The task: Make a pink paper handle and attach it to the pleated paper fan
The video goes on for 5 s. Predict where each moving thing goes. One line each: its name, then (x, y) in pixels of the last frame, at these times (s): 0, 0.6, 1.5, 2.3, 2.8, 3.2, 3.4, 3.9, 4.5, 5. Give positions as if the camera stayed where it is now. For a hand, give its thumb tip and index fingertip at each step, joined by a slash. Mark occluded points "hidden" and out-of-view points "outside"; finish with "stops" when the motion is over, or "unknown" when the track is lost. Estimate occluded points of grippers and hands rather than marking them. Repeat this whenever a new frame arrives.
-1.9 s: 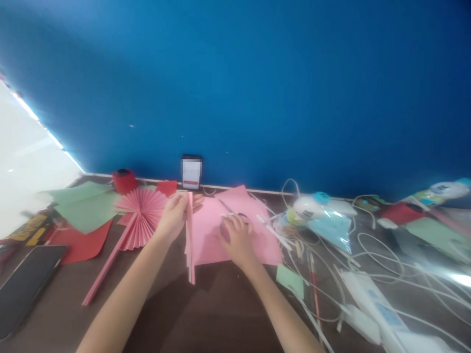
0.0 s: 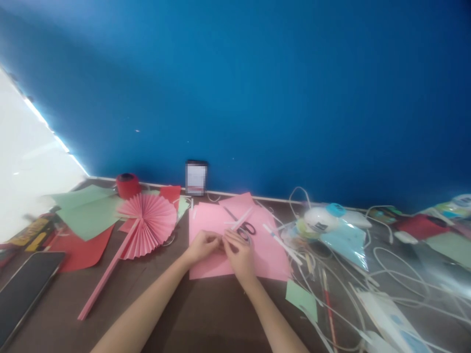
left hand: (223, 239)/(229, 246) (221, 243)/(220, 252) (222, 242)/(224, 251) stops
right hand: (226, 239)/(220, 236) (226, 239)/(220, 236) (227, 240)/(223, 237) (230, 239)/(226, 243) (228, 241)/(222, 238) stops

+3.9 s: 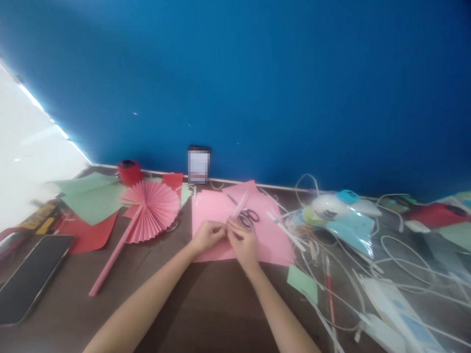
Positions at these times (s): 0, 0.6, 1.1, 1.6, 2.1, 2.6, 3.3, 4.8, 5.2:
right hand: (229, 229)/(224, 222) (229, 229)/(225, 221) (230, 228)/(227, 222) (232, 228)/(228, 230) (233, 228)/(230, 231) (234, 228)/(230, 229) (234, 227)/(231, 229) (234, 234)/(223, 226) (235, 235)/(224, 227)

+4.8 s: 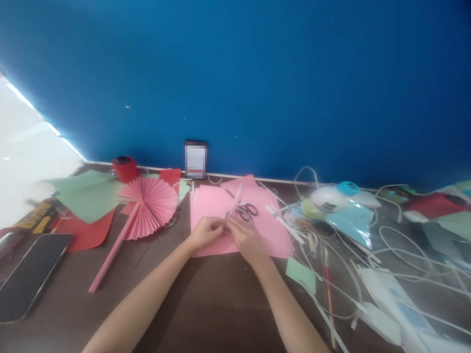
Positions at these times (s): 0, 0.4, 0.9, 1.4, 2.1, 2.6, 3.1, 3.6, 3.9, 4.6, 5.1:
narrow folded pink paper handle: (234, 205) (234, 206) (234, 205) (234, 205) (233, 205) (233, 205) (233, 205) (233, 204) (234, 203) (234, 204) (237, 221)
left hand: (227, 226)/(232, 228) (228, 226)/(231, 230) (228, 224)/(231, 229) (226, 226)/(230, 231) (228, 225)/(229, 230) (227, 226)/(229, 231) (225, 226)/(229, 230) (227, 225)/(229, 231) (227, 225)/(229, 231) (226, 225)/(228, 231) (217, 226)/(218, 229)
right hand: (233, 228)/(222, 221) (234, 229)/(223, 222) (233, 227)/(224, 223) (233, 228)/(223, 223) (231, 226)/(223, 223) (231, 226)/(226, 227) (231, 226)/(224, 224) (232, 224)/(228, 226) (233, 223)/(230, 227) (230, 223)/(229, 226) (249, 216)/(247, 217)

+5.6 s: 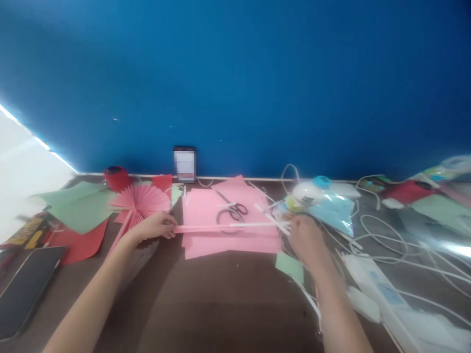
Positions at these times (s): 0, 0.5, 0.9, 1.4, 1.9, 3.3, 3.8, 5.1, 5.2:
narrow folded pink paper handle: (210, 229) (210, 233) (209, 234) (213, 242) (212, 244) (208, 232) (208, 231) (212, 232) (212, 232)
white tape backing strip: (259, 225) (354, 260) hidden hidden hidden hidden hidden hidden hidden
left hand: (176, 229)/(179, 230) (177, 228)/(180, 230) (179, 227)/(181, 231) (187, 241)/(191, 240) (187, 237)/(194, 229) (202, 223)/(202, 220) (199, 217)/(201, 218) (213, 233)/(213, 229) (213, 234)/(213, 230)
right hand: (296, 223)/(292, 226) (345, 259)/(350, 268) (235, 232)/(228, 231) (242, 243)/(236, 245) (232, 246)/(229, 249) (214, 234)/(210, 232) (212, 238)/(208, 230) (219, 238)/(214, 238) (220, 238)/(215, 238)

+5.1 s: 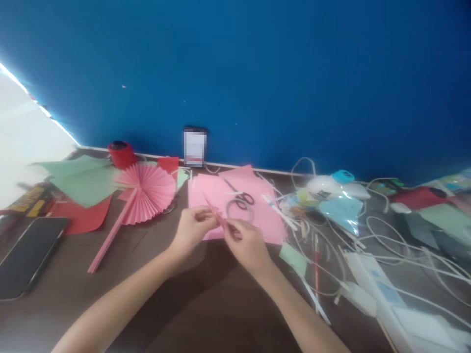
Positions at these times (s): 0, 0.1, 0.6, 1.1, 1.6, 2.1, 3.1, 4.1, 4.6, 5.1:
narrow folded pink paper handle: (220, 217) (220, 217) (222, 219) (224, 221) (225, 224) (218, 213) (212, 210) stops
left hand: (222, 218)/(221, 214) (222, 219)/(220, 215) (221, 211)/(221, 215) (213, 203)/(217, 206) (218, 207)/(220, 210) (223, 212)/(223, 215) (219, 216)/(218, 212) (207, 198)/(213, 200) (222, 214)/(224, 213) (225, 218)/(225, 215)

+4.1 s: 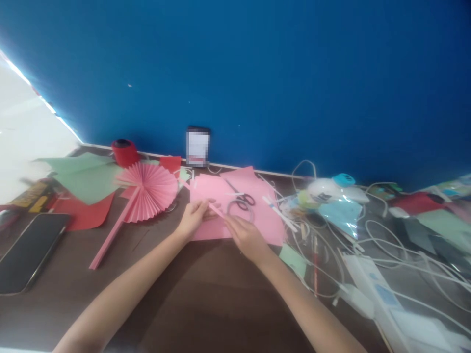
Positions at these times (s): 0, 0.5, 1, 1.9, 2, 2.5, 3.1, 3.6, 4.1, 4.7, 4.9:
narrow folded pink paper handle: (217, 211) (217, 210) (216, 209) (209, 209) (209, 209) (208, 206) (214, 219) (210, 226) (188, 214) stops
pink pleated paper fan: (144, 189) (144, 189) (144, 189) (144, 189) (144, 189) (144, 189) (144, 189) (144, 189) (146, 190) (164, 191) (165, 188)
left hand: (210, 198)/(215, 200) (224, 214)/(225, 213) (227, 218)/(226, 215) (220, 209)/(224, 212) (221, 210)/(225, 213) (206, 198)/(210, 197) (187, 186)/(193, 186) (210, 203)/(214, 206) (138, 198)/(137, 197) (143, 206)/(148, 201) (142, 204)/(148, 198)
right hand: (229, 223)/(219, 215) (228, 220)/(222, 219) (231, 220)/(226, 218) (227, 216)/(225, 216) (223, 216)/(224, 221) (227, 223)/(226, 232) (232, 239)/(233, 250) (226, 246)/(219, 253) (236, 243)/(227, 247) (209, 211)/(199, 206) (210, 213)/(198, 210)

